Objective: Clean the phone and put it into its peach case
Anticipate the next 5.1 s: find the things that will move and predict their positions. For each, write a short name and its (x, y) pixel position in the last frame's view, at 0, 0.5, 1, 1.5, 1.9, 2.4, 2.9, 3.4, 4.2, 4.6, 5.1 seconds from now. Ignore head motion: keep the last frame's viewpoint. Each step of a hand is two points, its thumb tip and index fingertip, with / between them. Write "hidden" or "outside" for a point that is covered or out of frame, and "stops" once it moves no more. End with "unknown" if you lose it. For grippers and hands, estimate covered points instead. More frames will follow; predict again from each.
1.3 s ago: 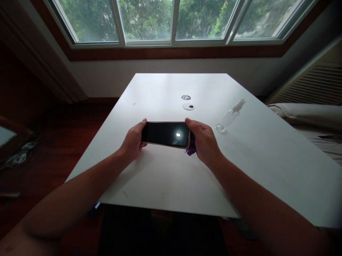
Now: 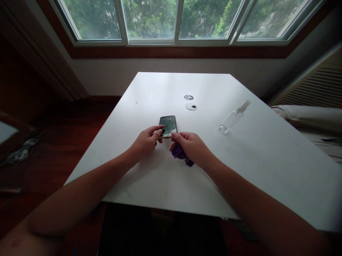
purple cleaning cloth: (182, 154) (182, 157) (177, 148) (172, 145) (174, 137) (170, 140) (170, 149) (182, 151) (171, 138) (170, 159) (168, 154)
left hand: (163, 131)/(164, 126) (163, 138)/(166, 135) (173, 143)/(172, 135) (167, 134)/(169, 131) (161, 128)/(159, 122) (155, 125)/(152, 120) (170, 143)/(171, 133) (172, 149)/(173, 143) (166, 141)/(169, 138) (168, 180)/(173, 176) (160, 158)/(162, 153)
right hand: (171, 132)/(172, 143) (171, 140)/(177, 148) (175, 133)/(173, 129) (172, 134)/(170, 137) (186, 120)/(185, 128) (178, 139)/(177, 137) (170, 150)/(167, 133) (183, 132)/(185, 136) (184, 138)/(182, 134) (191, 174)/(183, 173) (177, 147)/(176, 146)

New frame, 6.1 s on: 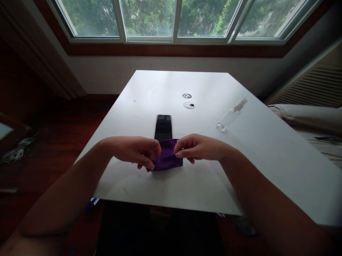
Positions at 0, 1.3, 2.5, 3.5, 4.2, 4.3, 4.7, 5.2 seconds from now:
purple cleaning cloth: (166, 155) (166, 153) (166, 154) (185, 131) (188, 129) stops
left hand: (154, 166)/(157, 157) (156, 149)/(154, 146) (170, 150)/(169, 150) (166, 140)/(169, 136) (170, 152)/(172, 150) (170, 154)/(175, 149) (158, 143)/(170, 142) (177, 161)/(177, 144)
right hand: (177, 156)/(175, 156) (176, 145)/(176, 143) (173, 144)/(170, 127) (186, 127)/(186, 123) (175, 134)/(175, 134) (172, 136)/(171, 137) (171, 139)/(168, 136) (178, 156)/(176, 141)

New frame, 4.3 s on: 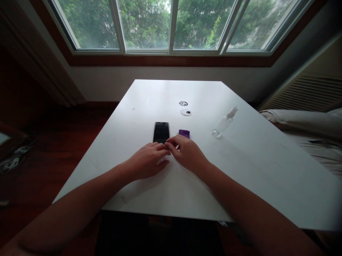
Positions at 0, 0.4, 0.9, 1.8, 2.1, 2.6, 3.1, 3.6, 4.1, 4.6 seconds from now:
left hand: (167, 161)/(172, 156) (156, 150)/(168, 149) (174, 168)/(174, 151) (174, 163)/(176, 149) (174, 163)/(175, 148) stops
right hand: (169, 144)/(168, 144) (168, 146)/(166, 144) (176, 163)/(173, 148) stops

